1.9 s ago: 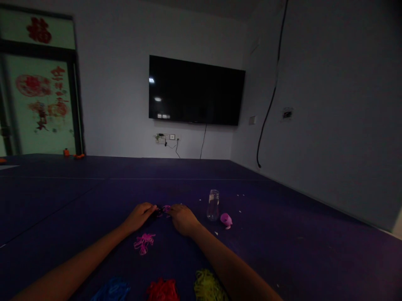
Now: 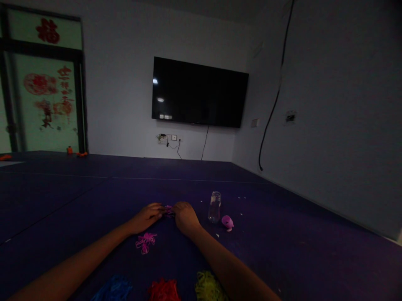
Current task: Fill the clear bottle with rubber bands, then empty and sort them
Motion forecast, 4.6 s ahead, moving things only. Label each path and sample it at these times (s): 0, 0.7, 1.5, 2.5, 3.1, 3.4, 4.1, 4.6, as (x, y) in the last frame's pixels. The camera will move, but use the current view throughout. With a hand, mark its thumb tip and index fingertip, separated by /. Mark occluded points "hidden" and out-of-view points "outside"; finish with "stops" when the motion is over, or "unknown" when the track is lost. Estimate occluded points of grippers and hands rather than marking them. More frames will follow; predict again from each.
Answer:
left hand: (163, 216)/(170, 215) (162, 210)/(164, 215) (162, 216)/(166, 213) (155, 215)/(160, 215) (156, 216)/(161, 218) stops
right hand: (176, 215)/(171, 213) (171, 221)/(165, 216) (169, 222)/(162, 218) (166, 221)/(161, 220) (167, 220)/(164, 219) (167, 219)/(162, 216) (166, 220)/(162, 219) (164, 211)/(156, 220)

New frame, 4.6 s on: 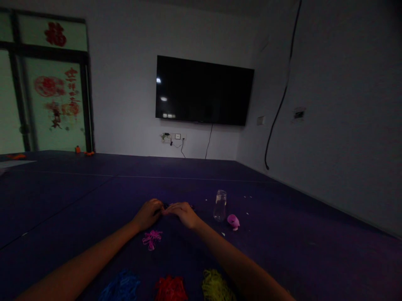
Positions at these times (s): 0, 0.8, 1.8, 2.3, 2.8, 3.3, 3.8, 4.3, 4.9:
bunch of mixed pink and black rubber bands: (170, 207) (180, 209) (177, 209) (177, 209) (173, 208) (174, 209) (174, 206) (174, 206) (179, 207)
left hand: (164, 211)/(166, 214) (168, 216)/(175, 214) (168, 216)/(175, 214) (168, 215)/(176, 214) (167, 213)/(174, 212) (166, 211)/(170, 213) (166, 212)/(170, 212) (165, 210)/(169, 211) (164, 208)/(167, 211)
right hand: (170, 209)/(163, 218) (189, 200)/(185, 205) (184, 204)/(183, 212) (186, 199)/(181, 210) (176, 213)/(173, 214) (174, 214)/(171, 214) (174, 216)/(171, 215) (178, 202)/(172, 206) (167, 216)/(166, 231)

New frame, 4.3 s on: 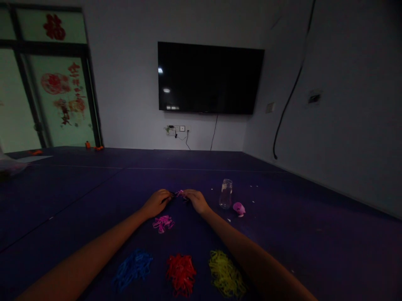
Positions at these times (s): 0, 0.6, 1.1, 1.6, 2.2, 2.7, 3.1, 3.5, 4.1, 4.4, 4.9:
right hand: (185, 191)/(178, 195) (175, 203)/(174, 217) (177, 199)/(179, 212) (176, 202)/(176, 217) (198, 186)/(194, 193) (191, 189)/(189, 195) (185, 194)/(180, 197) (183, 198)/(179, 203) (194, 190)/(192, 196) (195, 193)/(189, 191) (197, 196)/(192, 195)

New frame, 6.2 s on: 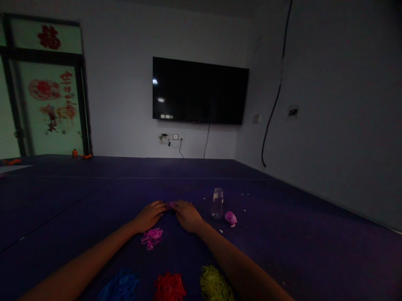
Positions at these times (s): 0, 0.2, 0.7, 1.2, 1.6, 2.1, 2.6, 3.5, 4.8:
left hand: (161, 214)/(171, 210) (161, 214)/(171, 211) (162, 213)/(169, 211) (163, 216)/(171, 211) (163, 215)/(171, 212) (162, 207)/(165, 209) (162, 215)/(165, 216) (159, 206)/(163, 205) (157, 212)/(165, 212)

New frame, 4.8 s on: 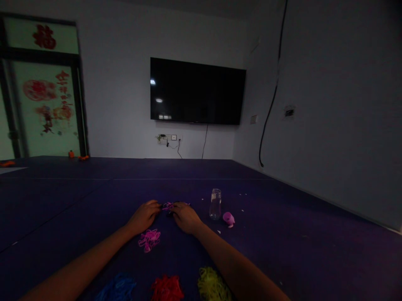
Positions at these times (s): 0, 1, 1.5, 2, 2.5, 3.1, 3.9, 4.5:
left hand: (155, 214)/(164, 214) (155, 211)/(166, 203) (156, 213)/(165, 210) (157, 213)/(162, 214) (157, 214)/(160, 218) (158, 215)/(160, 220) (158, 214)/(157, 221) (163, 209)/(154, 223)
right hand: (174, 215)/(168, 213) (175, 216)/(168, 213) (174, 216)/(169, 214) (174, 216)/(169, 213) (174, 216)/(169, 214) (174, 216)/(169, 214) (174, 216)/(168, 214) (176, 218)/(173, 220)

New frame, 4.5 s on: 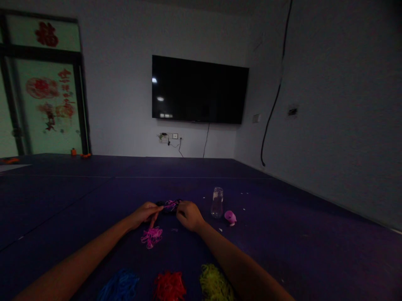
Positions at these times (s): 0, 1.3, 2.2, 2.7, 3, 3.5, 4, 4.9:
left hand: (165, 207)/(156, 221) (164, 210)/(168, 209) (162, 211)/(169, 209) (162, 211)/(169, 209) (163, 210)/(169, 206) (168, 208)/(175, 204) (166, 208)/(172, 206) (163, 200)/(166, 203)
right hand: (177, 215)/(175, 217) (175, 206)/(171, 209) (183, 211)/(174, 203) (183, 211)/(175, 205) (182, 209)/(175, 203) (174, 210)/(171, 206) (175, 210)/(171, 208) (174, 210)/(171, 209)

